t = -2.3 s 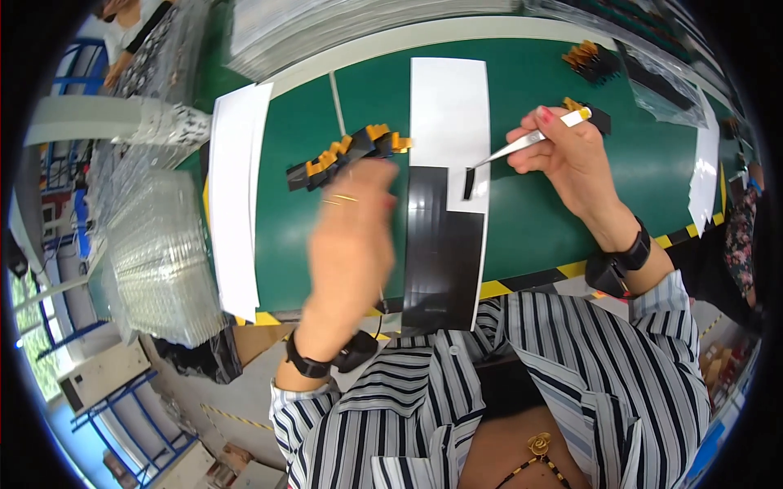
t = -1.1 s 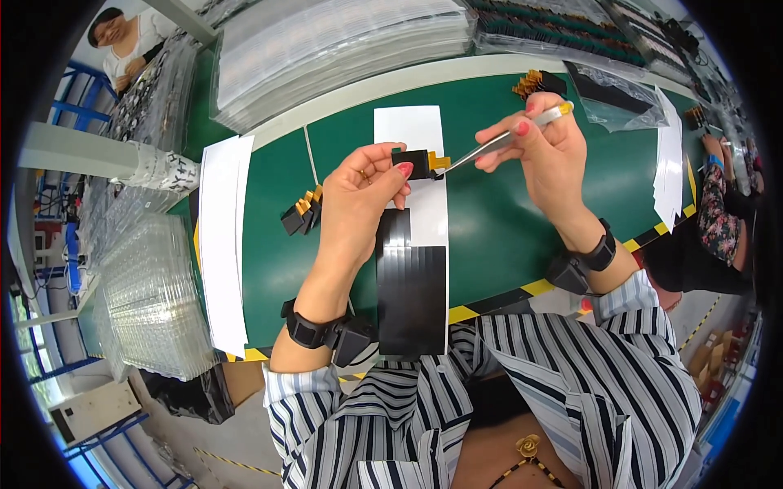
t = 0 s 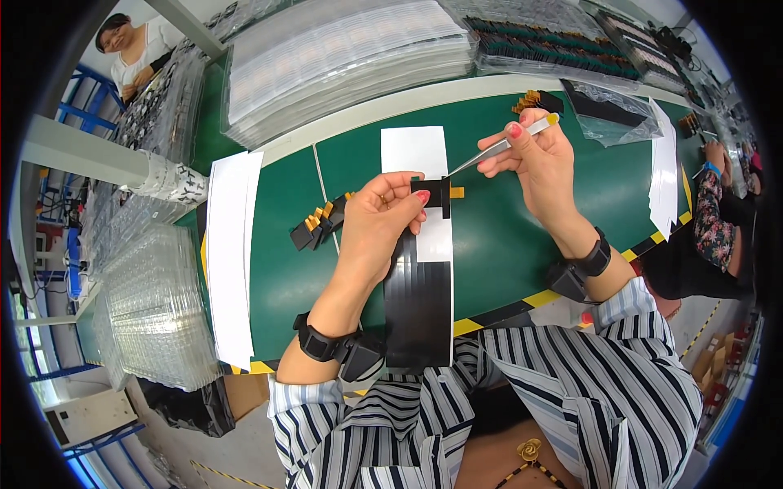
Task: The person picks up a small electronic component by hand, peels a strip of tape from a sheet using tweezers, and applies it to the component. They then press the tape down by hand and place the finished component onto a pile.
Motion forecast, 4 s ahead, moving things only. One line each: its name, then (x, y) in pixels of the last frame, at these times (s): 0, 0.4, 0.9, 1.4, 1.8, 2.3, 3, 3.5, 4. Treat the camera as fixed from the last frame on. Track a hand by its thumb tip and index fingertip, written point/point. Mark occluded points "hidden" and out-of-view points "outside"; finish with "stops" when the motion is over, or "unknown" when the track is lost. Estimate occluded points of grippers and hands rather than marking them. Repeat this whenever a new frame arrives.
metal tweezers with yellow end: (508, 145) (509, 137) (503, 198) (503, 194) (503, 170) (513, 170) (496, 189) (490, 203) hidden
black component with orange flex tab: (432, 196) (440, 205) (436, 184) (444, 189) (440, 189) (427, 179) (448, 190) (450, 201) (543, 165)
black tape strip: (453, 214) (455, 210) (434, 177) (440, 181) (437, 180) (426, 170) (445, 184) (448, 194) hidden

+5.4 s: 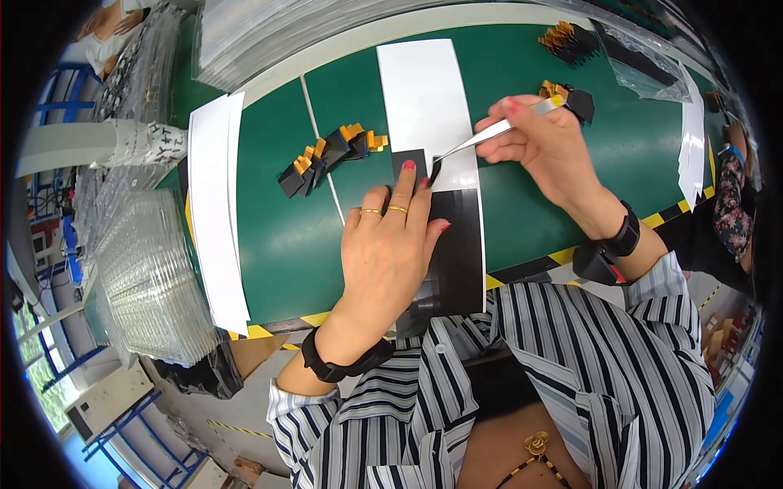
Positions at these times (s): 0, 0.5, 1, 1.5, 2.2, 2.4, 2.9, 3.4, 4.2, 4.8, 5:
metal tweezers with yellow end: (499, 127) (512, 128) (548, 100) (532, 82) (533, 75) (592, 92) (536, 133) (530, 133) (570, 114) (589, 105) (595, 103)
black component with orange flex tab: (291, 181) (274, 181) (409, 101) (427, 113) (437, 122) (438, 111) (457, 112) (470, 122) (592, 103) hidden hidden
black tape strip: (434, 172) (451, 182) (461, 154) (451, 117) (457, 129) (446, 99) (453, 104) (467, 112) hidden hidden hidden
left hand: (432, 220)/(420, 187) (283, 181)/(276, 166) (404, 105)/(396, 87) (422, 115)/(412, 95) (432, 122)/(423, 104) (430, 121)/(423, 110) (448, 131)/(434, 128) (440, 133)/(430, 119) (454, 140)/(452, 106) (438, 138)/(438, 109) (449, 140)/(446, 106)
right hand: (514, 101)/(492, 109) (527, 98)/(508, 95) (576, 81)/(575, 70) (554, 63)/(551, 57) (558, 54)/(550, 51) (582, 72)/(571, 59) (492, 115)/(484, 100) (491, 121)/(492, 116) (599, 90)/(595, 77) (572, 122)/(578, 85) (574, 119)/(584, 82)

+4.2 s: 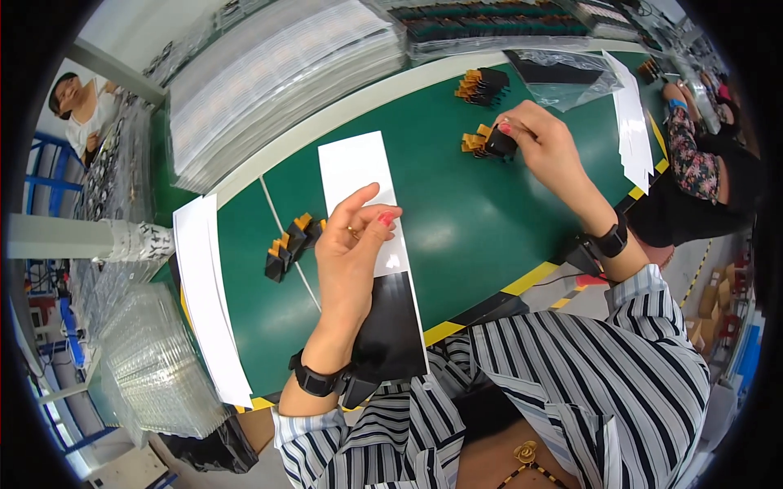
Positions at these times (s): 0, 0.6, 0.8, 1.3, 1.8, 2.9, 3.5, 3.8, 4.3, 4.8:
metal tweezers with yellow end: (480, 159) (502, 141) (507, 136) (497, 154) (521, 191) (406, 194) (412, 212) (439, 198) (449, 166) (456, 178)
white backing sheet with black tape strips: (379, 254) (379, 254) (379, 254) (379, 254) (378, 253) (388, 241) (381, 242) (385, 245) (394, 265) (394, 265)
black component with orange flex tab: (275, 267) (275, 267) (275, 267) (275, 267) (275, 267) (275, 267) (351, 293) (393, 306) (363, 212) (360, 211)
black tape strip: hidden hidden hidden hidden hidden (369, 243) (357, 245) (392, 228) (395, 216) (403, 239)
left hand: (382, 218)/(376, 189) (371, 219)/(367, 193) (379, 219)/(372, 189) (481, 167)/(493, 105) (376, 283)/(369, 252) (384, 280)/(363, 253) (290, 283)/(289, 268) (370, 305)/(381, 290) (358, 212)/(381, 201) (349, 215)/(355, 202)
right hand: (506, 123)/(500, 113) (490, 163)/(487, 127) (492, 159)/(492, 121) (494, 166)/(502, 137) (510, 164)/(500, 161) (412, 165)/(401, 182) (431, 185)/(415, 198) (466, 171)/(447, 181) (472, 134)/(453, 135) (477, 150)/(467, 139)

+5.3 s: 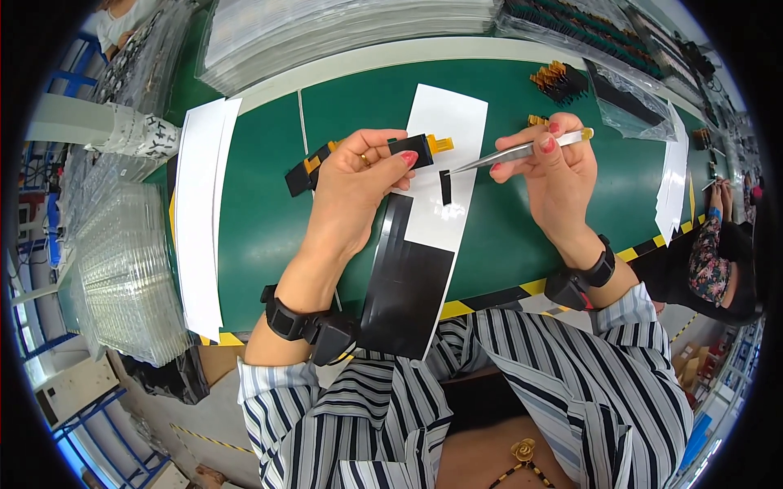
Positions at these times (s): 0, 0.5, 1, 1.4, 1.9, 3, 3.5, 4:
metal tweezers with yellow end: (520, 152) (514, 137) (528, 130) (539, 123) (514, 150) (519, 176) (515, 176) (581, 102)
black component with orange flex tab: (414, 152) (423, 160) (426, 164) (438, 176) (436, 164) (449, 173) (451, 172) (559, 127)
black tape strip: (445, 187) (444, 173) (452, 176) (459, 178) (439, 151) (449, 168) (453, 167) hidden
left hand: (408, 157)/(407, 137) (420, 164)/(418, 145) (423, 166)/(421, 148) (429, 176)/(428, 160) (431, 171)/(421, 164) (446, 182)/(428, 178) (428, 178)/(426, 167) (434, 183)/(438, 173)

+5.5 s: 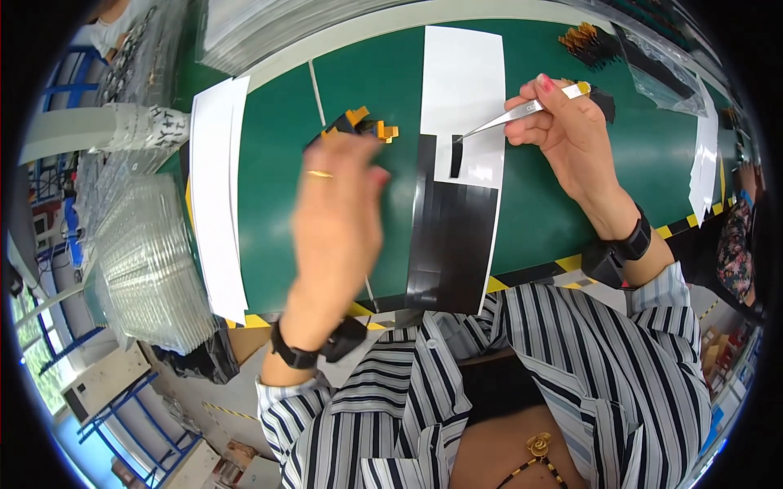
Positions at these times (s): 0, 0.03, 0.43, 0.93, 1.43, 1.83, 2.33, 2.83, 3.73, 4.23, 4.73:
metal tweezers with yellow end: (526, 110) (524, 110) (534, 104) (562, 98) (547, 79) (545, 75) (554, 136) (592, 87) (566, 90) (553, 76) (555, 73)
black component with orange flex tab: hidden hidden (294, 139) (419, 85) (440, 110) (440, 111) (447, 95) (447, 106) (428, 103) (449, 113) (451, 116)
black tape strip: (456, 156) (456, 157) (458, 152) (468, 144) (459, 124) (460, 121) (453, 85) (467, 115) (485, 153) (469, 124) (471, 123)
left hand: (410, 197)/(394, 163) (379, 175)/(361, 145) (304, 141)/(297, 123) (407, 93)/(397, 73) (427, 111)/(415, 94) (427, 116)/(416, 97) (440, 112)/(426, 109) (435, 117)/(422, 100) (418, 108)/(409, 84) (438, 118)/(433, 94) (442, 120)/(436, 98)
right hand: (551, 76)/(523, 91) (550, 78)/(523, 93) (562, 73)/(535, 75) (596, 80)/(586, 69) (575, 62)/(564, 56) (572, 57)/(562, 55) (525, 115)/(509, 105) (585, 55)/(555, 50) (596, 65)/(571, 57) (584, 62)/(566, 51) (585, 56)/(565, 49)

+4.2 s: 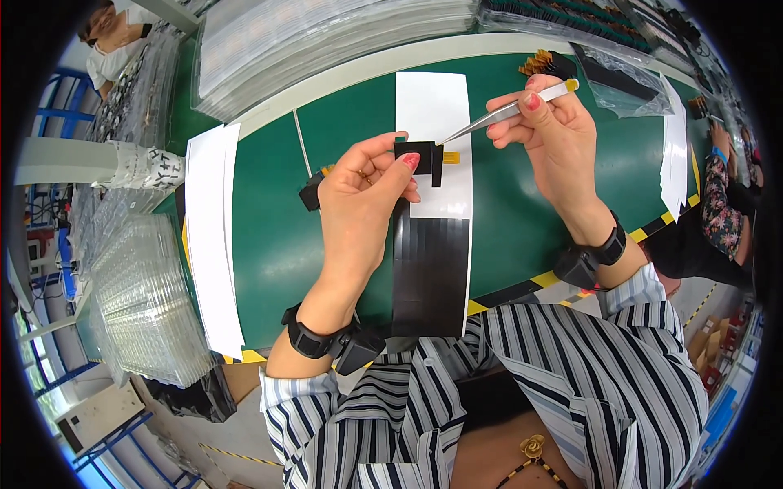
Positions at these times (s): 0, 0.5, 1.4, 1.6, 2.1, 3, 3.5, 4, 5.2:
metal tweezers with yellow end: (509, 111) (511, 107) (507, 158) (505, 160) (497, 166) (480, 153) (472, 147) (480, 149) (498, 125)
black component with orange flex tab: (417, 158) (419, 160) (437, 155) (445, 161) (443, 166) (558, 126) (558, 126) (558, 126) hidden
black component with orange flex tab: (311, 194) (311, 194) (311, 194) (311, 194) (311, 194) (311, 194) (311, 194) hidden (374, 170)
black tape strip: (437, 165) (439, 164) (431, 147) (441, 155) (442, 160) hidden hidden hidden hidden
black tape strip: hidden hidden hidden hidden hidden hidden (408, 196) (419, 198) (419, 181)
left hand: (409, 162)/(404, 140) (413, 164)/(407, 143) (428, 172)/(417, 169) (435, 175)/(423, 171) (423, 176)/(418, 163) (410, 192)/(407, 161) (407, 260)/(400, 227) (364, 226)/(352, 195) (357, 159)/(354, 150)
right hand: (536, 93)/(519, 86) (537, 88)/(519, 83) (470, 158)/(462, 144) (468, 159)/(463, 148) (463, 166)/(460, 156) (587, 109)/(575, 103) (478, 128)/(460, 143) (499, 115)/(477, 136) (524, 95)/(510, 89)

